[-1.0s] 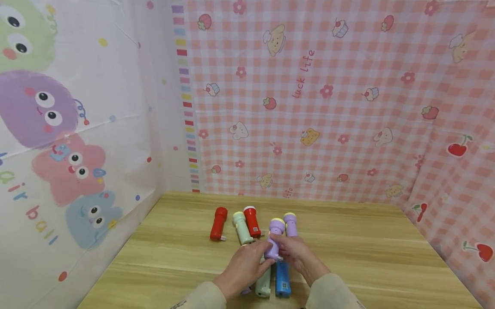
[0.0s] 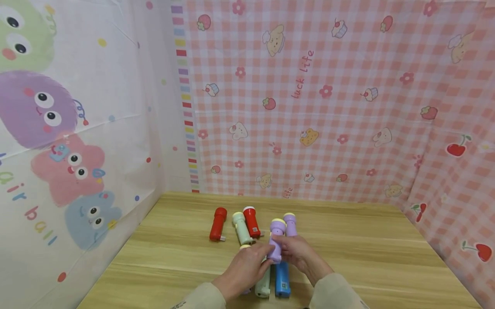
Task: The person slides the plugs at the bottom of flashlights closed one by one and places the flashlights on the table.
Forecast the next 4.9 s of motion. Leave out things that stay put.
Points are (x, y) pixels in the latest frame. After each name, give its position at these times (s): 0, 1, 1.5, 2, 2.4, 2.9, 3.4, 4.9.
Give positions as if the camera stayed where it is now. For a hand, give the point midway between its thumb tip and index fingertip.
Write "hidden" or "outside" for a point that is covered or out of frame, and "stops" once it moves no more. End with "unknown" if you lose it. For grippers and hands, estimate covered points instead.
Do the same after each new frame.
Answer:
purple flashlight with yellow rim: (276, 240) (277, 242) (278, 242) (279, 242) (281, 242) (283, 242) (286, 242) (303, 252)
left hand: (271, 250) (272, 252) (274, 253) (274, 253) (271, 251) (263, 249) (257, 251) (247, 260)
right hand: (271, 235) (273, 237) (274, 237) (275, 237) (276, 237) (279, 237) (282, 237) (297, 247)

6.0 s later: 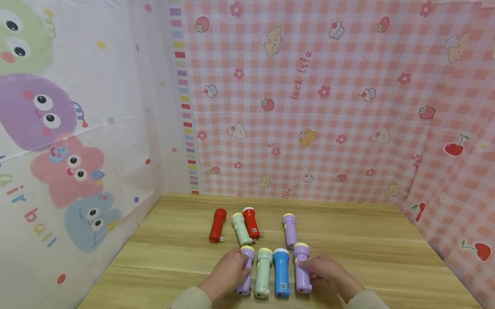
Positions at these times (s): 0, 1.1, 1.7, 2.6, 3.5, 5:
right hand: (297, 262) (294, 266) (295, 266) (301, 261) (305, 247) (305, 224)

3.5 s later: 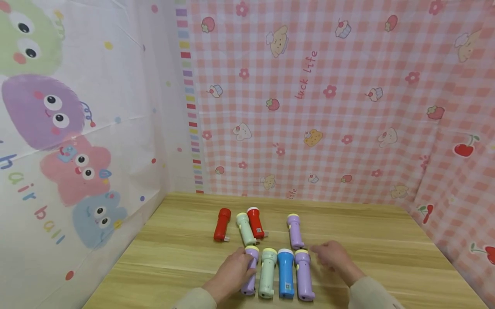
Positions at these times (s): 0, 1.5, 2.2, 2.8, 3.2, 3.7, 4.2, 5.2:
right hand: (310, 248) (310, 224) (302, 224) (300, 224) (297, 228) (294, 230) stops

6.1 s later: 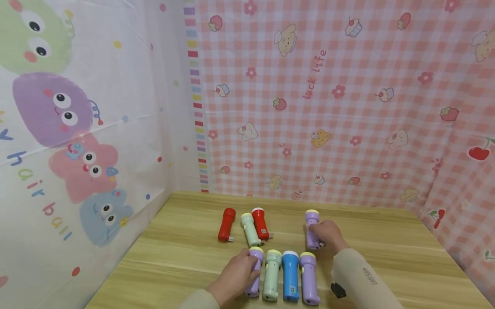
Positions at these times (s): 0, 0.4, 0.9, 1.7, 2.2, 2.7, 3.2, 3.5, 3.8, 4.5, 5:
purple flashlight with yellow rim: (312, 229) (317, 227) (320, 227) (317, 229) (314, 231) (308, 237) (302, 241) (300, 244) (300, 246) (295, 252) (294, 252)
left hand: (258, 264) (257, 264) (257, 265) (258, 263) (259, 261) (259, 255) (265, 251) (271, 250) (275, 252) (285, 256) (287, 259)
right hand: (309, 227) (313, 224) (316, 222) (314, 225) (309, 228) (303, 231) (299, 235) (296, 239) (294, 242) (289, 247) (288, 247)

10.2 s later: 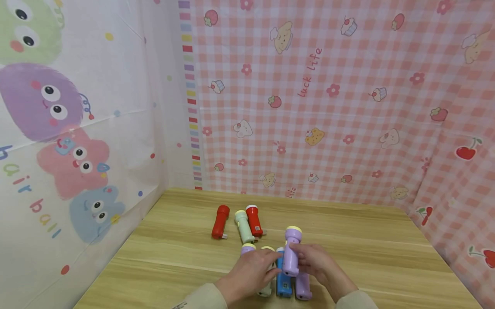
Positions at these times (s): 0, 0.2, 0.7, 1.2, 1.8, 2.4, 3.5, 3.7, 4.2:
purple flashlight with yellow rim: (292, 251) (294, 251) (296, 251) (300, 250) (305, 250) (317, 251) (324, 270) (323, 271) (322, 274)
left hand: (279, 258) (276, 257) (268, 256) (262, 256) (258, 255) (253, 256) stops
right hand: (288, 244) (289, 244) (292, 244) (295, 244) (300, 244) (310, 245) (317, 262) (316, 263) (315, 265)

